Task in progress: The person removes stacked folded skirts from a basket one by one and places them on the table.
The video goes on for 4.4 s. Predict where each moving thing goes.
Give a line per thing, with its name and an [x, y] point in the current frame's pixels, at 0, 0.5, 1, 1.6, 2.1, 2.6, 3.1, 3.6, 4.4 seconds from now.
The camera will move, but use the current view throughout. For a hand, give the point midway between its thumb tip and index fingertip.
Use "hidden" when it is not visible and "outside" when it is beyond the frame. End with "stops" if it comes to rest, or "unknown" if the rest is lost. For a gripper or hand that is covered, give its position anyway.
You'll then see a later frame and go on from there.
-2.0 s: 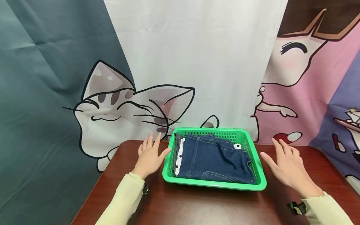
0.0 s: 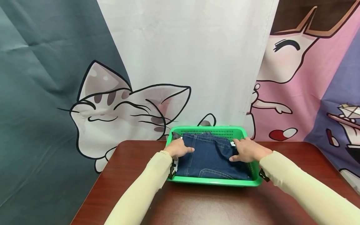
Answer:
folded blue denim skirt: [212, 156] [212, 156] [211, 156] [210, 156] [210, 157] [209, 157] [209, 157] [209, 156] [209, 148]
left hand: [188, 150] [189, 153] [188, 154] [186, 152] [185, 153] [184, 151] [186, 154] [186, 153] [184, 142]

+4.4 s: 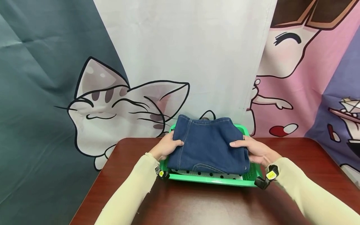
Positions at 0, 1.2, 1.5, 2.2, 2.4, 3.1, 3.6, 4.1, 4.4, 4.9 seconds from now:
folded blue denim skirt: [209, 145] [186, 145] [177, 147] [156, 149] [150, 150] [138, 151] [132, 156] [130, 160] [131, 163] [135, 165]
left hand: [183, 139] [162, 136] [154, 138] [133, 140] [128, 142] [115, 143] [108, 148] [110, 154] [111, 156] [112, 159]
right hand: [226, 143] [204, 142] [196, 143] [173, 144] [168, 145] [153, 145] [144, 155] [143, 156] [146, 159] [155, 159]

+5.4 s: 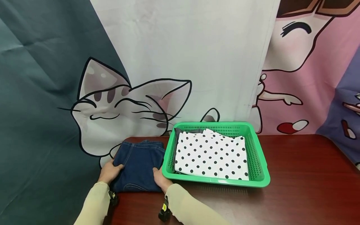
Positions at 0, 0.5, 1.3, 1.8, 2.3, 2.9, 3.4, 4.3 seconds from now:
left hand: [117, 163] [114, 160] [124, 150] [132, 145] [144, 143] [159, 141] [173, 140] [179, 134]
right hand: [161, 163] [157, 164] [139, 175] [144, 171] [159, 163] [186, 154] [205, 147] [234, 140]

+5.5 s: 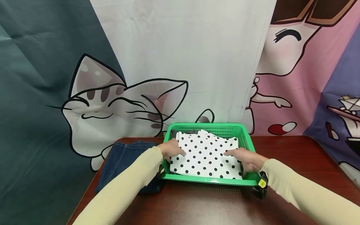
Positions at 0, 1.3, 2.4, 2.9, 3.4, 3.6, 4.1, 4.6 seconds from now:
folded white polka-dot skirt: [205, 156] [206, 154] [208, 152] [208, 154] [210, 153] [210, 151] stops
right hand: [230, 154] [227, 161] [226, 150] [225, 150] [227, 150] [230, 150] [236, 146] [240, 146]

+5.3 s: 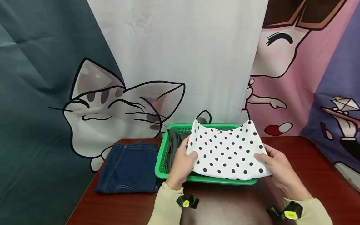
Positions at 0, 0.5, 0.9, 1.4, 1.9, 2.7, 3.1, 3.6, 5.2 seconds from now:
folded white polka-dot skirt: [228, 153] [247, 153] [260, 152] [278, 154] [287, 157] [292, 159] [290, 161] [288, 161] [283, 158]
left hand: [193, 144] [212, 144] [228, 145] [251, 147] [264, 151] [275, 162] [270, 164] unknown
right hand: [256, 148] [275, 148] [287, 148] [309, 149] [319, 151] [326, 154] [323, 157] [324, 160] [320, 151]

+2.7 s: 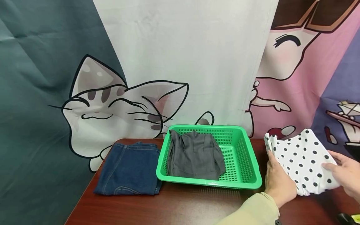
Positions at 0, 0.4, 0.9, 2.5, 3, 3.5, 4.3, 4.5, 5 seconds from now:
folded white polka-dot skirt: [300, 164] [297, 166] [293, 165] [291, 162] stops
right hand: [330, 158] [327, 161] [328, 164] [324, 155] [311, 149] [293, 147] [267, 148] [262, 149] [245, 152]

